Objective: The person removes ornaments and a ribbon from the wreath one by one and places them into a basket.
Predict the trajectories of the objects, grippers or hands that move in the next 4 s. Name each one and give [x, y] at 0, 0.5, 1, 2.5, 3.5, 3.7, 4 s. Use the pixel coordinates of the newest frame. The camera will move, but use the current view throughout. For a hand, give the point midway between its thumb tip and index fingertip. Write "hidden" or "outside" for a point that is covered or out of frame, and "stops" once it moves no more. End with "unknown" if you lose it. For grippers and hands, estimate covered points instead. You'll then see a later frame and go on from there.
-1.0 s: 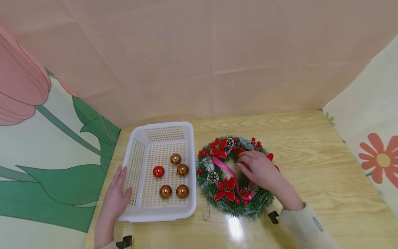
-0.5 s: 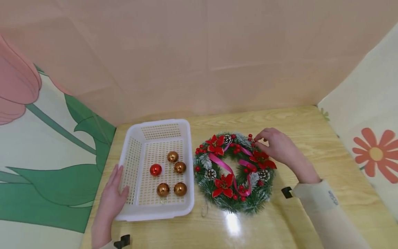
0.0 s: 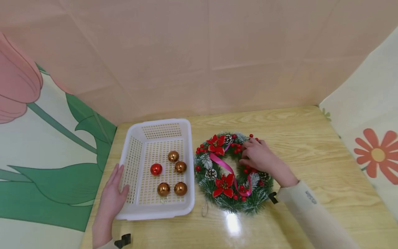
pink satin ribbon: [223, 164] [222, 164] [223, 164] [223, 165] [215, 160] [213, 154] [209, 146]
right hand: [250, 164] [254, 158] [267, 161] [256, 185] [215, 136] [216, 120] [212, 110]

